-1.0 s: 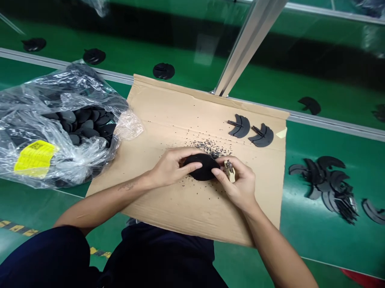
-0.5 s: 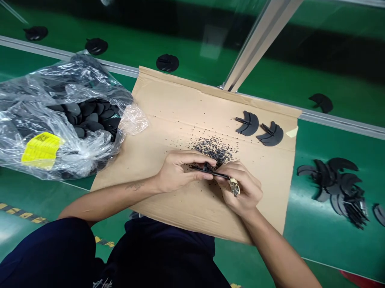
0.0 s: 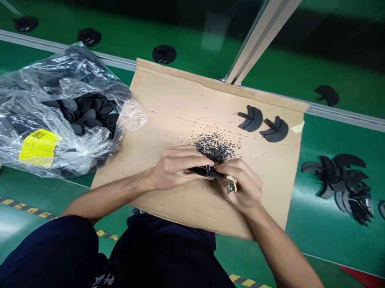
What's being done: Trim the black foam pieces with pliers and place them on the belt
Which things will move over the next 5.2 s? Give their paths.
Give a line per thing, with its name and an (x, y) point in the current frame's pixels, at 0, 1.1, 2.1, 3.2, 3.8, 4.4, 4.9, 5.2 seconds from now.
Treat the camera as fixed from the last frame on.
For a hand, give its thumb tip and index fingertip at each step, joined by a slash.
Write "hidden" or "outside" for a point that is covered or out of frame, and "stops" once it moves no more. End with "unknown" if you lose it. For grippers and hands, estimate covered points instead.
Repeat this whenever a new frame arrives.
cream-handled cutting pliers: (231, 185) (239, 186) (235, 175) (222, 170) (223, 172) (227, 165) (233, 190) (226, 167)
round black foam assembly: (206, 171) (205, 167) (200, 163) (200, 169) (199, 169) (198, 156) (208, 168) (208, 170)
left hand: (212, 174)/(217, 165) (213, 179)/(219, 166) (210, 171)/(216, 160) (208, 172)/(217, 166) (208, 174)/(217, 166) (208, 161)/(210, 151) (199, 159)/(213, 159) (199, 164)/(215, 161)
right hand: (218, 173)/(215, 170) (215, 174)/(217, 173) (218, 168)/(217, 165) (221, 160)/(220, 160) (220, 163)/(217, 165) (218, 162)/(218, 157) (217, 173)/(216, 174) (227, 161)/(222, 158)

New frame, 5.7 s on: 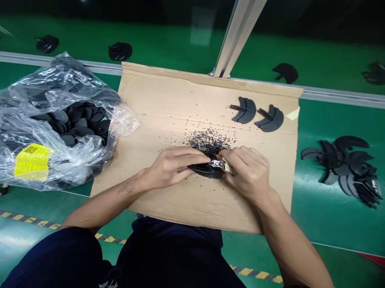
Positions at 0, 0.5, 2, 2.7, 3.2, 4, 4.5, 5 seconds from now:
cream-handled cutting pliers: (221, 165) (221, 165) (215, 162) (257, 159) (240, 158) (245, 155) (242, 158) (236, 161)
round black foam assembly: (206, 170) (207, 168) (155, 55) stops
curved black foam piece with stem: (286, 73) (286, 73) (299, 70) (233, 124) (217, 149) (220, 148) (219, 154) (212, 154)
small oval black foam piece: hidden hidden hidden hidden hidden (99, 116) (199, 151) (194, 150)
left hand: (196, 165)/(212, 162) (197, 164)/(210, 161) (282, 83)/(276, 83) (221, 114)/(219, 119) (102, 112)/(106, 119) (88, 107)/(98, 111) (200, 146)/(193, 135) (198, 143)/(200, 144)
right hand: (221, 155)/(218, 155) (222, 158)/(214, 159) (217, 166)/(218, 162) (245, 155)/(260, 135) (219, 154)/(225, 156) (223, 149)/(235, 159) (218, 155)/(225, 158) (214, 157)/(224, 161)

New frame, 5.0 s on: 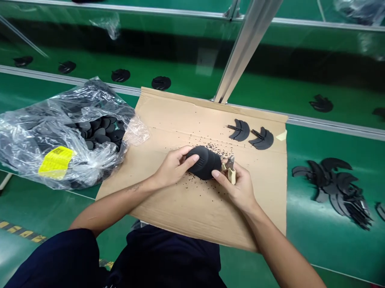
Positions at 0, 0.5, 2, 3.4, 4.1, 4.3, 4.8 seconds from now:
cream-handled cutting pliers: (231, 170) (226, 178) (219, 192) (216, 193) (216, 172) (216, 174) (216, 176)
curved black foam piece with stem: (211, 163) (206, 171) (199, 176) (194, 189) (196, 169) (197, 170) (198, 173)
small oval black foam piece: (196, 159) (195, 169) (190, 173) (185, 191) (187, 168) (189, 169) (190, 172)
left hand: (200, 153)/(201, 155) (205, 175)/(210, 165) (205, 181)/(205, 175) (202, 184)/(201, 184) (201, 175)/(206, 165) (202, 176)/(207, 166) (203, 178)/(207, 169)
right hand: (213, 166)/(221, 171) (209, 174)/(213, 173) (210, 183)/(205, 179) (205, 183)/(203, 184) (212, 168)/(209, 165) (213, 168)/(210, 167) (215, 168)/(212, 171)

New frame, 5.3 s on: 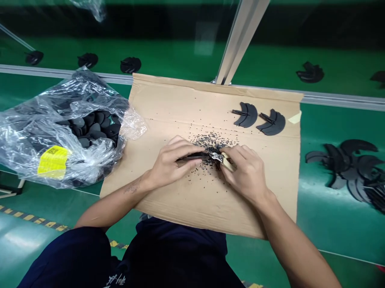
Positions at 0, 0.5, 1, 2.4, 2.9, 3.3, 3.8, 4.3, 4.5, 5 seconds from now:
cream-handled cutting pliers: (223, 160) (215, 184) (225, 165) (226, 157) (218, 162) (213, 167) (212, 170) (242, 169) (217, 178) (244, 159)
curved black foam piece with stem: (195, 156) (207, 164) (209, 168) (190, 123) (182, 70) (169, 65) stops
small oval black foam piece: (185, 158) (198, 163) (198, 166) (177, 128) (175, 70) (164, 66) stops
curved black foam piece with stem: (310, 74) (310, 74) (310, 74) (310, 74) (310, 74) (310, 74) (382, 59) hidden (201, 197) hidden
left hand: (204, 160)/(208, 150) (197, 159)/(209, 156) (195, 163)/(213, 158) (167, 101)/(188, 111) (182, 54)/(188, 60) (287, 86)/(285, 89) (287, 71)/(289, 71) (230, 133)/(230, 135) (194, 162)/(197, 164) (109, 114)/(121, 116)
right hand: (221, 156)/(217, 151) (213, 170)/(210, 170) (223, 156)/(219, 154) (230, 155)/(225, 149) (223, 161)/(220, 159) (217, 168)/(218, 165) (217, 169)/(217, 166) (235, 159)/(234, 150) (219, 169)/(208, 167) (221, 153)/(235, 161)

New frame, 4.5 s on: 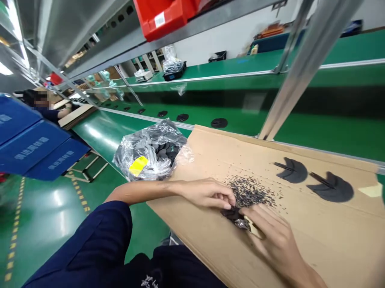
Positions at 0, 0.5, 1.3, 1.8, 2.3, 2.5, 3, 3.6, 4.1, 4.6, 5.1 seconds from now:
cream-handled cutting pliers: (248, 225) (277, 212) (290, 212) (278, 213) (272, 213) (270, 213) (269, 214) (269, 222) (265, 224) (261, 225) (256, 227)
curved black foam piece with stem: (232, 213) (255, 201) (263, 203) (256, 207) (250, 205) (249, 206) (245, 206) (248, 206) (247, 208) (245, 207) (237, 211)
small oval black foam piece: hidden (174, 153) (222, 181) (240, 197) (236, 197) (235, 197) (233, 202) (229, 197) (231, 199) (229, 200) (225, 203)
left hand: (226, 201)/(229, 204) (171, 149)/(177, 151) (220, 183)/(225, 175) (242, 196)/(243, 191) (241, 195)/(240, 198) (241, 195)/(238, 199) (239, 204)/(239, 203) (247, 209)/(250, 197) (253, 213)/(252, 199) (245, 217)/(246, 202) (243, 217)/(243, 206)
right hand: (250, 217)/(239, 210) (253, 199)/(269, 214) (264, 201)/(267, 205) (254, 203)/(254, 205) (248, 205)/(253, 210) (246, 205)/(251, 207) (249, 206)/(254, 204) (248, 207)/(250, 207) unknown

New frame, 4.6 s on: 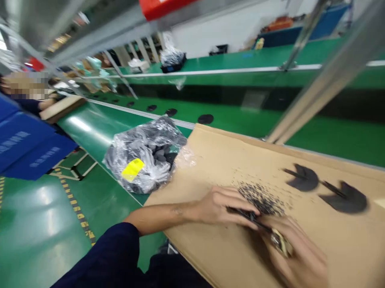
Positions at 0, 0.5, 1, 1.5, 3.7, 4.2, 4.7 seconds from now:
cream-handled cutting pliers: (277, 246) (273, 248) (270, 250) (272, 251) (289, 230) (278, 228) (264, 224)
curved black foam piece with stem: (256, 220) (250, 226) (249, 225) (251, 228) (251, 202) (249, 208) (243, 214)
small oval black foam piece: (238, 211) (236, 217) (234, 216) (235, 218) (232, 198) (234, 201) (233, 208)
left hand: (257, 233)/(257, 214) (258, 236)/(258, 223) (254, 232)/(259, 222) (257, 234)/(256, 226) (253, 211)/(253, 197) (248, 213)/(251, 203) (245, 218)/(255, 209)

